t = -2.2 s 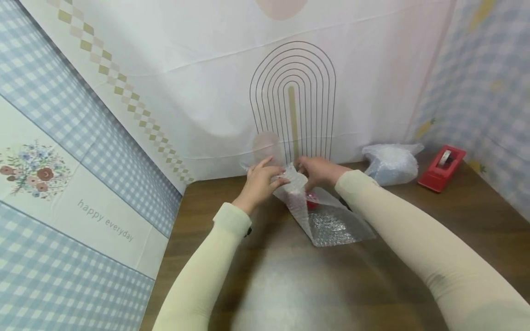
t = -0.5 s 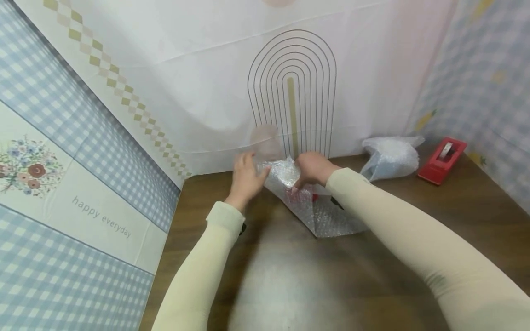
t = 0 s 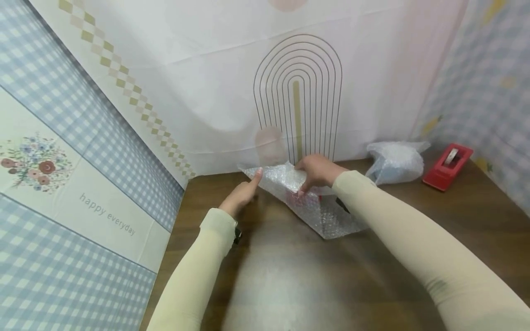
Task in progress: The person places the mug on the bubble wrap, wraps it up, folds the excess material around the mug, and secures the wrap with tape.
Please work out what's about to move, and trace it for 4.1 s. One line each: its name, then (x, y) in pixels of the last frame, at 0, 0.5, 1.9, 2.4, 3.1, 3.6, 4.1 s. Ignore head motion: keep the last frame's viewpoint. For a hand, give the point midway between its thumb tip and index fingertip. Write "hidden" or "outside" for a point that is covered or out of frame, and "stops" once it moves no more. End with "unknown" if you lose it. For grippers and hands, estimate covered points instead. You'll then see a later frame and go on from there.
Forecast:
bubble wrap sheet: (306, 200) (304, 198) (312, 200) (316, 199) (310, 196) (315, 191) (315, 187)
left hand: (260, 179) (262, 176) (303, 183) (303, 186) (294, 184) (298, 192) (299, 190)
right hand: (299, 181) (297, 182) (299, 174) (307, 183) (298, 182) (343, 162) (338, 163)

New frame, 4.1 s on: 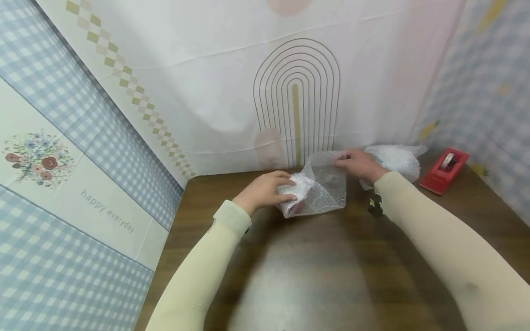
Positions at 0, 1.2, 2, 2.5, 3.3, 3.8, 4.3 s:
bubble wrap sheet: (313, 188) (297, 196) (297, 196) (292, 198) (291, 202) (294, 203) (297, 198)
left hand: (297, 191) (293, 185) (291, 191) (288, 186) (289, 190) (292, 198) (292, 204)
right hand: (336, 165) (294, 183) (295, 184) (296, 186) (296, 191) (297, 192) (312, 167)

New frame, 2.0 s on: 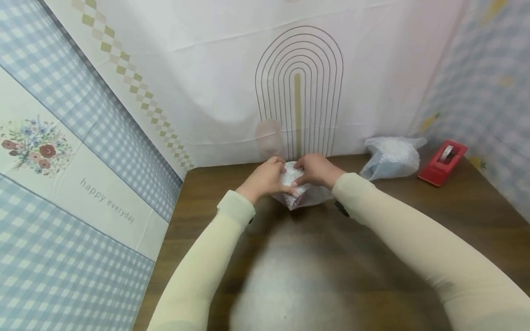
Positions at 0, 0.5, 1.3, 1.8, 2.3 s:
left hand: (292, 183) (288, 178) (290, 181) (293, 189) (292, 195)
right hand: (296, 175) (296, 178) (297, 182) (298, 183) (313, 158)

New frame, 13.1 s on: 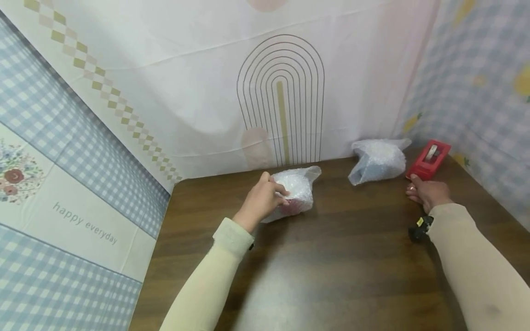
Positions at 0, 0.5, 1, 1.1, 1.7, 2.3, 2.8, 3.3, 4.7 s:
strip of clear tape: (413, 177) (406, 170) (398, 162) (396, 161) (318, 159) (282, 169) (278, 174) (278, 178) (292, 177)

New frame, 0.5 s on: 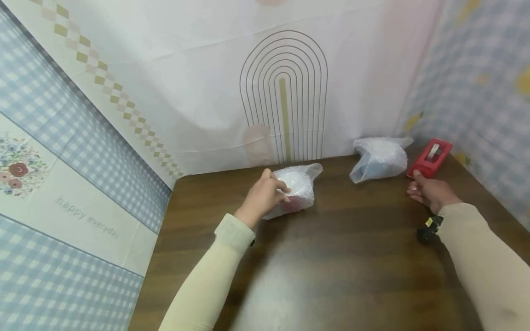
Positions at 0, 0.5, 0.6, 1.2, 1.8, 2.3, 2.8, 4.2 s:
strip of clear tape: (407, 169) (399, 161) (398, 159) (320, 157) (283, 166) (279, 171) (279, 175) (294, 174)

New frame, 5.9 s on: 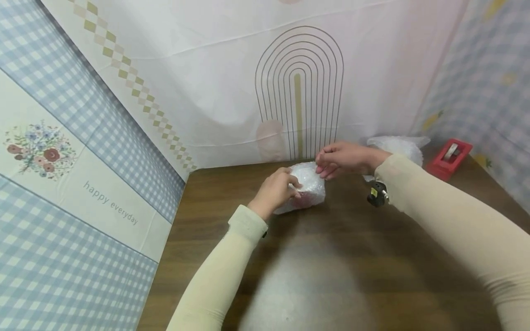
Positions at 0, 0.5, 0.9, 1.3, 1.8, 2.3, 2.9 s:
strip of clear tape: (309, 170) (312, 174) (313, 179) (313, 181) hidden hidden hidden
right hand: (318, 163) (324, 172) (324, 183) (324, 189) (321, 193) (330, 179) (318, 178)

